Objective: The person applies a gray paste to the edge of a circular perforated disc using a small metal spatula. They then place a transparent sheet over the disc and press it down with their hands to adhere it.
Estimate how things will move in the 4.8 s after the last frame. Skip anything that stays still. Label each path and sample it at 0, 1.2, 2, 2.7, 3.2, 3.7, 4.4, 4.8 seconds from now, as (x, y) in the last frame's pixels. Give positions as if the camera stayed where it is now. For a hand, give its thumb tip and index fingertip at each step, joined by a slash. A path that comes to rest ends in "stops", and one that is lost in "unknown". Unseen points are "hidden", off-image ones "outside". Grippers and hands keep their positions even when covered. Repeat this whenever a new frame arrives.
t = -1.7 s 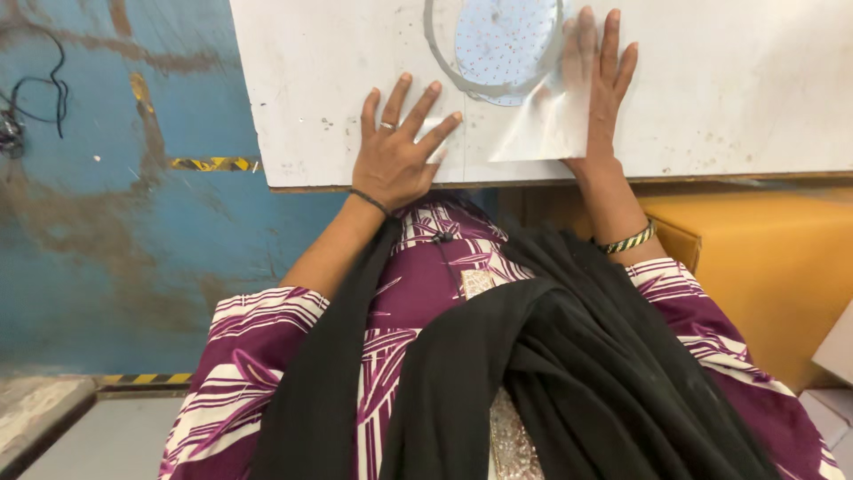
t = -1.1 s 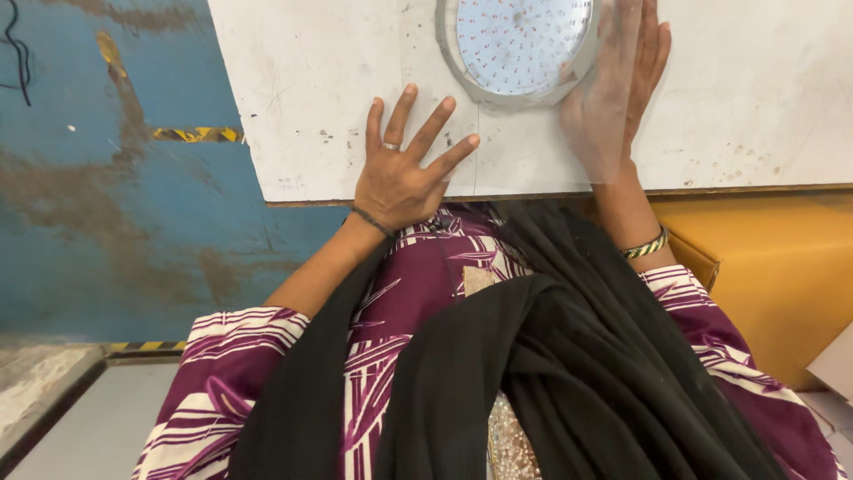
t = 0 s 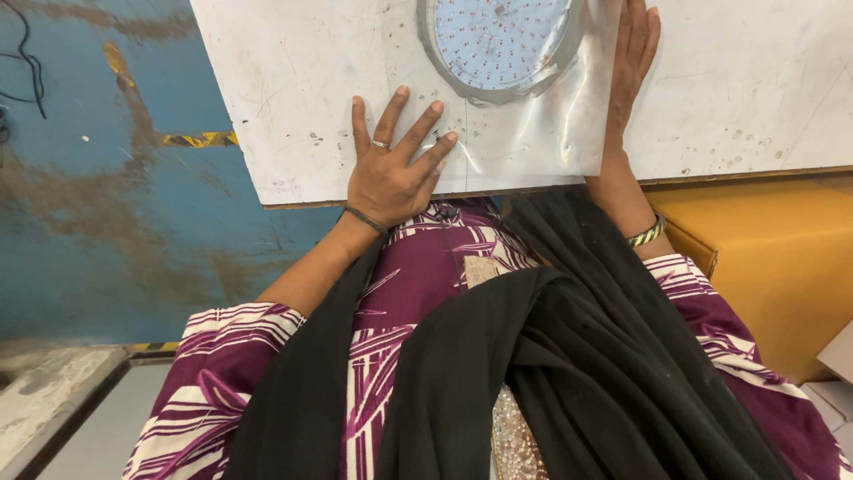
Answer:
right hand: (567, 50)/outside (577, 51)/outside (546, 73)/(595, 3) (556, 63)/outside (549, 61)/outside (551, 65)/outside (549, 58)/(575, 4) (552, 57)/outside

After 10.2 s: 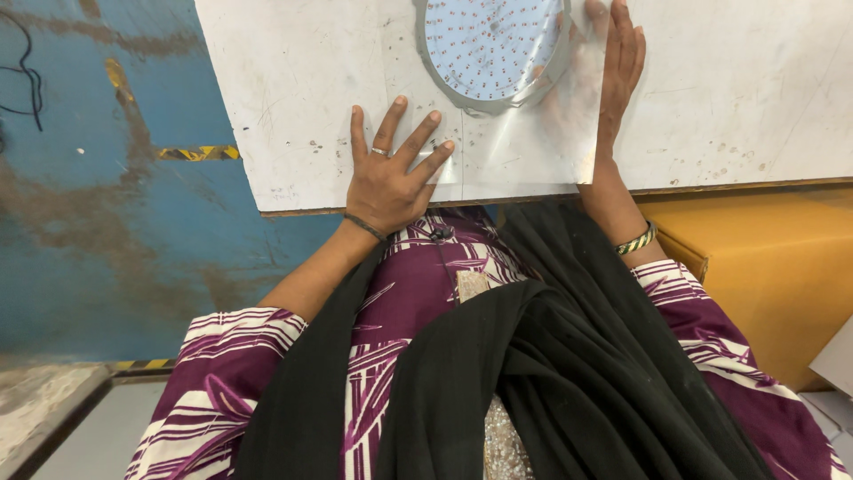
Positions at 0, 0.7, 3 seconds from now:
transparent stencil sheet with gray paste ring: (493, 61) (493, 59) (482, 25)
pale blue perforated disc: (493, 36) (493, 34) (489, 16)
left hand: (434, 173)/(451, 147) (435, 173)/(452, 149) (464, 184)/(482, 146)
right hand: (542, 61)/(567, 17) (549, 61)/(568, 16) outside

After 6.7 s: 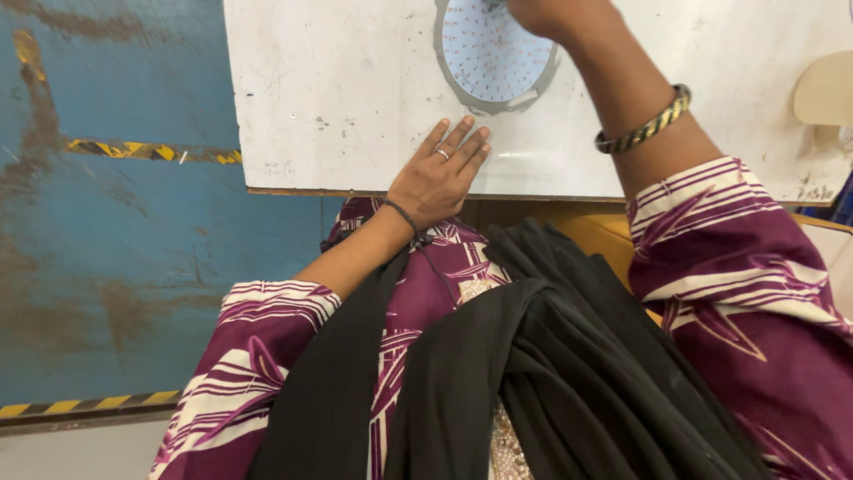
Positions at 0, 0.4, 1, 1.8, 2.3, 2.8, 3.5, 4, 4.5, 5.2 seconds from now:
transparent stencil sheet with gray paste ring: (496, 56) (500, 51) (496, 58) (494, 51) (502, 56) (505, 59) (505, 66) (502, 71) (504, 67) (506, 75)
small metal spatula: hidden outside (461, 23) (461, 6) (467, 83) (453, 37) (457, 78) (509, 107) (486, 87) (502, 99)

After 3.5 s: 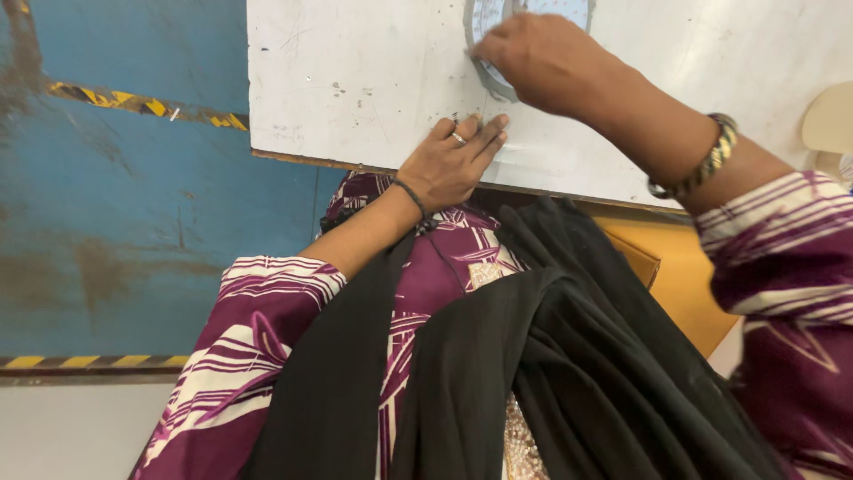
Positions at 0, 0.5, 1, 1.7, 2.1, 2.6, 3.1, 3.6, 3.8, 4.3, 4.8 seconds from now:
small metal spatula: (477, 56) (527, 91) (507, 69) (522, 82) (551, 81) (505, 82) (510, 83) (494, 62) (492, 56) (517, 62) (535, 52)
right hand: (512, 59)/(483, 49) (565, 110)/(530, 93) (537, 102)/(507, 78) (556, 95)/(526, 86) (589, 87)/(552, 72) (541, 87)/(505, 69) (542, 96)/(513, 84) (521, 91)/(493, 65) (531, 78)/(497, 59) (561, 63)/(523, 56) unknown

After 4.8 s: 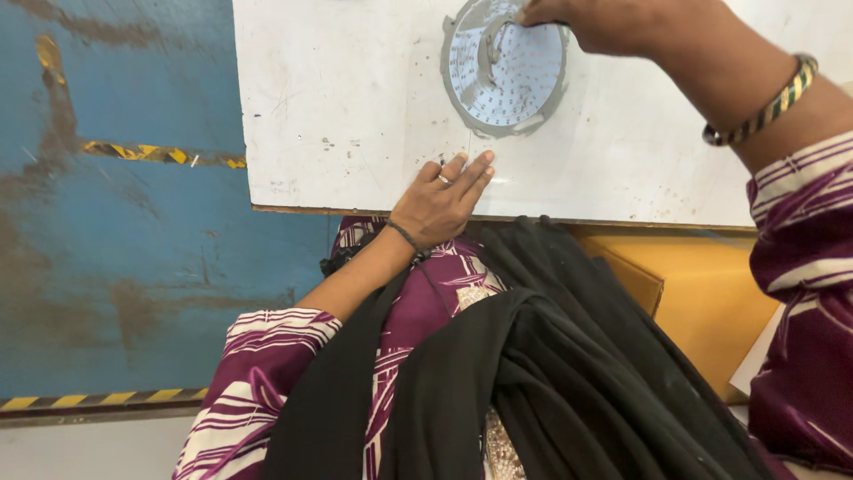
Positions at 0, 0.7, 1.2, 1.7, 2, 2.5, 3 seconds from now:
transparent stencil sheet with gray paste ring: (505, 73) (498, 78) (495, 74) (489, 84) (488, 90) stops
small metal spatula: (511, 85) (534, 70) (528, 59) (478, 68) (481, 91) (491, 86) (501, 82)

